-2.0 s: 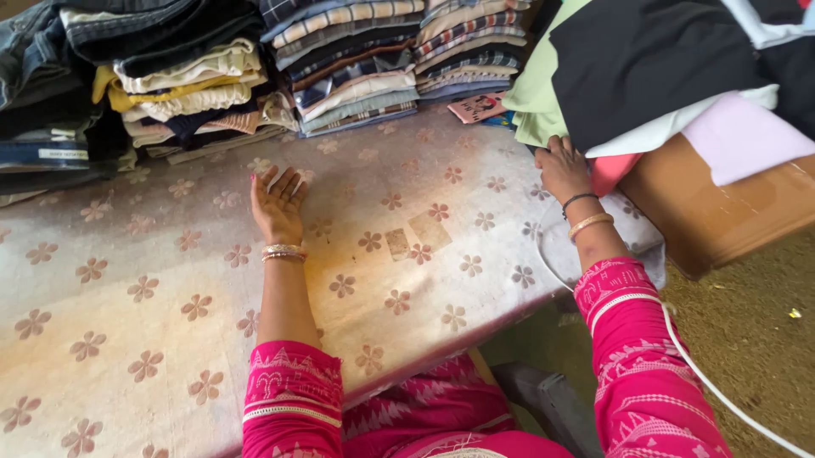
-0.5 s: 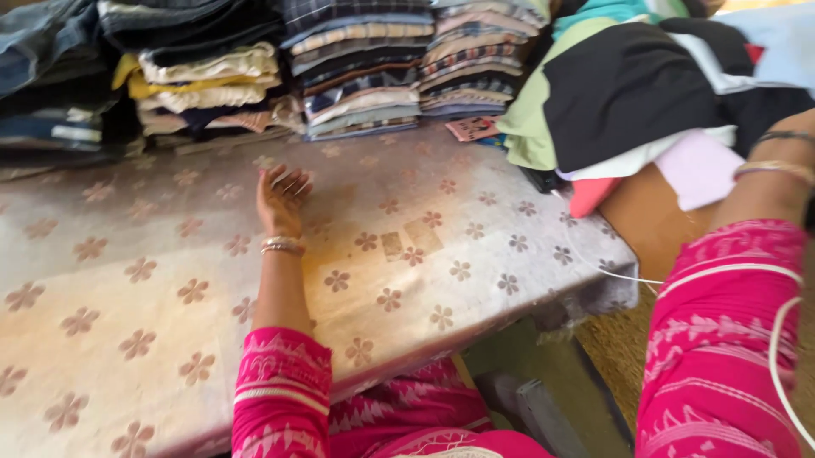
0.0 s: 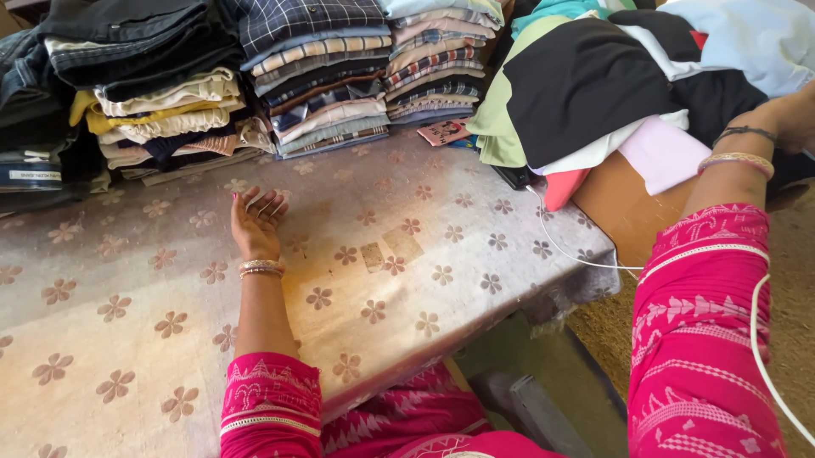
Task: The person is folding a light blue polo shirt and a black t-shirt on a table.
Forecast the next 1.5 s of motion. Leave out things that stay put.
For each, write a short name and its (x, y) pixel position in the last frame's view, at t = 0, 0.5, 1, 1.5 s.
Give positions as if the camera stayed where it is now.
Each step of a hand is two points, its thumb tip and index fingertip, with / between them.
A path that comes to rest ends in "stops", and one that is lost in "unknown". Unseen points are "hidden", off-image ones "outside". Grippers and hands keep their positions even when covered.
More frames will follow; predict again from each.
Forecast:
light blue polo shirt: (758, 41) (611, 63) (465, 84) (346, 215)
left hand: (234, 196)/(256, 189) (231, 197)/(253, 191) (297, 174)/(299, 166) (265, 177)/(258, 162)

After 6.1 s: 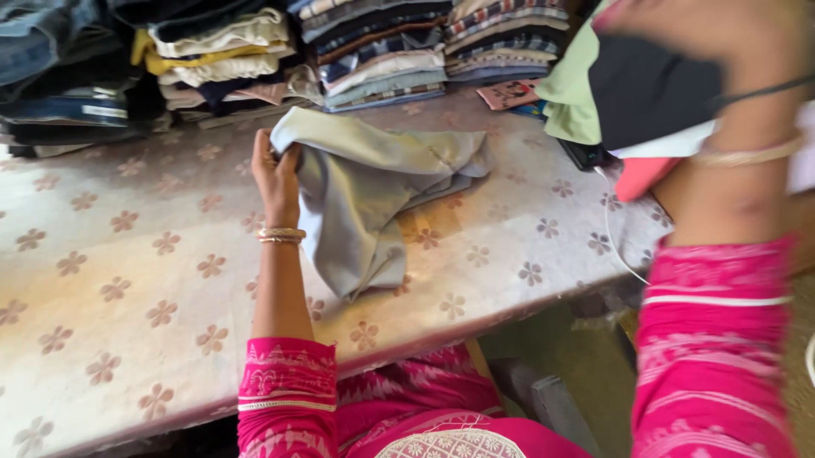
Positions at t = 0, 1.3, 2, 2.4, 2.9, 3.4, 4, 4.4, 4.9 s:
light blue polo shirt: (363, 191) (400, 251) (257, 266) (255, 265) (332, 246) (326, 249) (297, 214) (292, 219) (298, 226)
left hand: (297, 143)/(288, 141) (369, 212)/(377, 192) (90, 268)/(53, 249) (139, 305)/(84, 260) (212, 306)/(222, 302) (247, 217)/(220, 194) (139, 221)/(93, 197) (233, 356)/(210, 300) (213, 331)/(203, 313)

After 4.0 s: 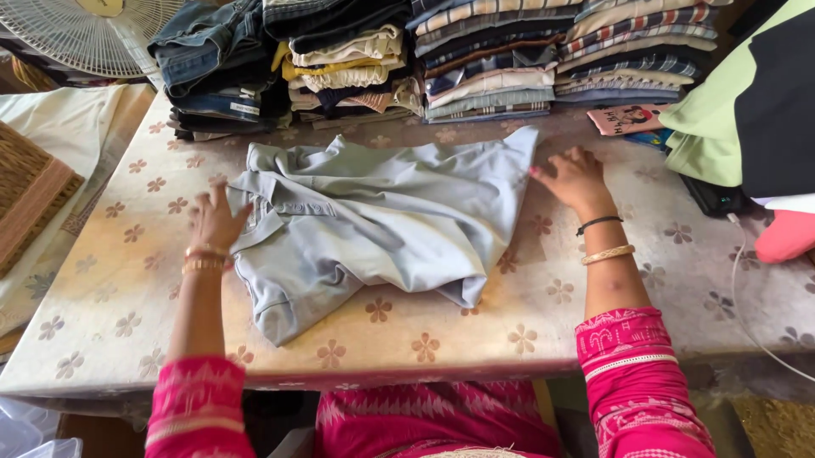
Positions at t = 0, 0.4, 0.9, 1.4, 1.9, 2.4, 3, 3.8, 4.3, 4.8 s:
light blue polo shirt: (382, 219) (377, 224) (381, 231) (378, 222) (376, 285) (393, 251) (437, 238) (440, 250) (444, 270) (449, 270)
left hand: (255, 207)/(226, 183) (308, 339)/(297, 285) (295, 314)/(290, 297) (235, 297)/(231, 296) (71, 355)/(71, 356) unknown
right hand: (531, 170)/(551, 159) (499, 208)/(509, 170) (505, 289)/(509, 248) (544, 230)/(534, 219) (649, 280)/(650, 268) outside (611, 186)/(630, 171) (613, 294)/(615, 271) (646, 300)/(662, 273) (660, 285)/(667, 265)

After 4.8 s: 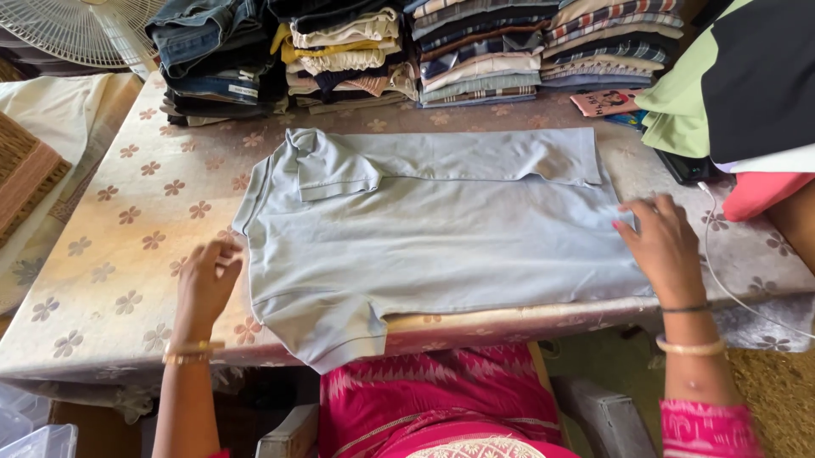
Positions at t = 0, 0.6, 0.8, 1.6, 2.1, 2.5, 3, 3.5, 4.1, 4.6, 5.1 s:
light blue polo shirt: (433, 229) (431, 231) (432, 234) (426, 245) (426, 238) (424, 232) (424, 236) (429, 234) (419, 237) stops
left hand: (241, 262)/(238, 252) (330, 202)/(323, 178) (328, 180)/(324, 173) (252, 160)/(253, 147) (250, 150)/(236, 144) (284, 165)/(268, 152) (279, 167)/(263, 153) (279, 155)/(264, 145) (365, 195)/(365, 185) (296, 163)/(284, 155) (270, 157)/(246, 142)
right hand: (619, 227)/(624, 208) (560, 148)/(584, 123) (573, 135)/(585, 122) (567, 143)/(585, 133) (574, 143)/(590, 127) (572, 148)/(570, 146) (581, 164)/(575, 155) (574, 148)/(583, 138) (551, 161)/(558, 134) (554, 156)/(557, 142) (560, 153)/(573, 130)

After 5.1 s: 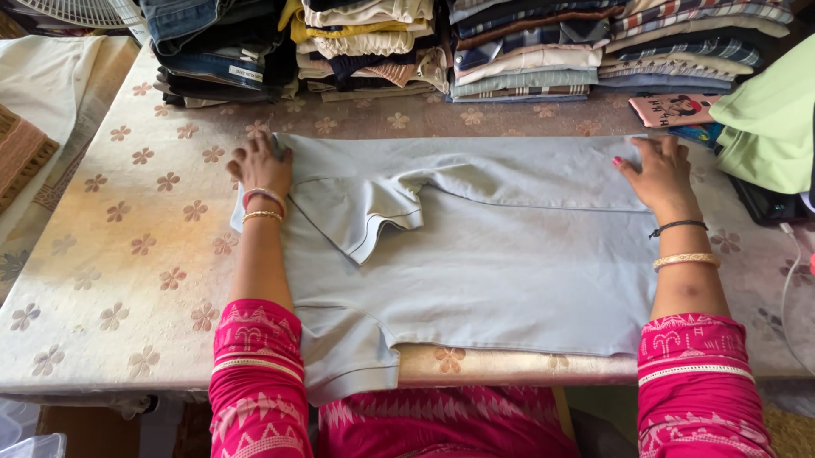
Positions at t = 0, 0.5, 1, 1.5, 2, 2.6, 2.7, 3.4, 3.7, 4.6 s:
light blue polo shirt: (446, 244) (441, 245) (439, 246) (430, 237) (417, 227) (422, 239) (422, 238) (422, 246) stops
left hand: (291, 150)/(265, 132) (283, 146)/(272, 139) (322, 144)/(287, 123) (331, 149)/(288, 123) (331, 194)/(325, 156) (316, 223)/(326, 213) (337, 224)/(341, 206) (357, 209)/(353, 204) (376, 203)/(378, 195) (415, 217)/(408, 181)
right hand: (614, 165)/(631, 139) (625, 159)/(639, 135) (578, 168)/(589, 137) (583, 158)/(607, 128) (567, 150)/(590, 120) (570, 165)/(575, 143) (569, 164)/(574, 144) (527, 212)/(529, 198) (532, 197)/(537, 193) (536, 182)/(542, 183)

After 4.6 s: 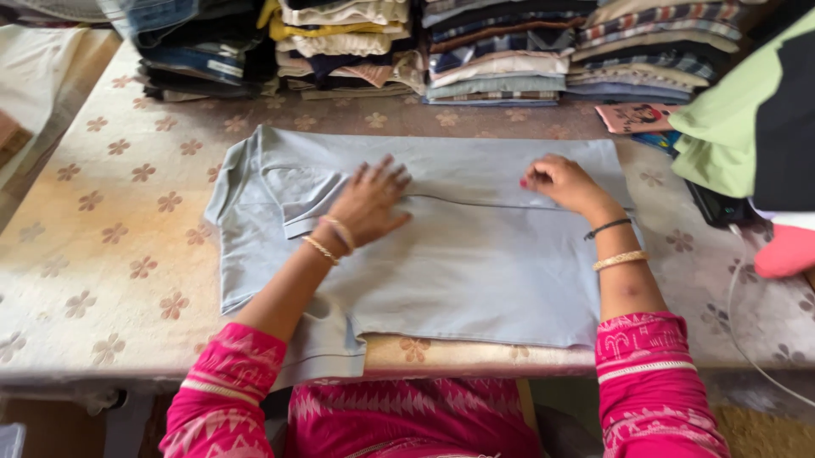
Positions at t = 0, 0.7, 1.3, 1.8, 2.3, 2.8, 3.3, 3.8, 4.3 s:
left hand: (408, 213)/(403, 177) (295, 179)/(303, 173) (286, 214)/(304, 196) (298, 201)/(301, 196) (292, 188)/(291, 167) (294, 195)/(294, 180) (288, 194)/(299, 188) (349, 213)/(348, 169) (315, 188)/(306, 154)
right hand: (527, 182)/(533, 184) (525, 192)/(536, 186) (426, 222)/(418, 194) (368, 182)/(376, 183) (376, 173)/(379, 143) (379, 178)/(386, 164) (382, 194)/(372, 184) (372, 193)/(360, 162) (376, 175)/(364, 152)

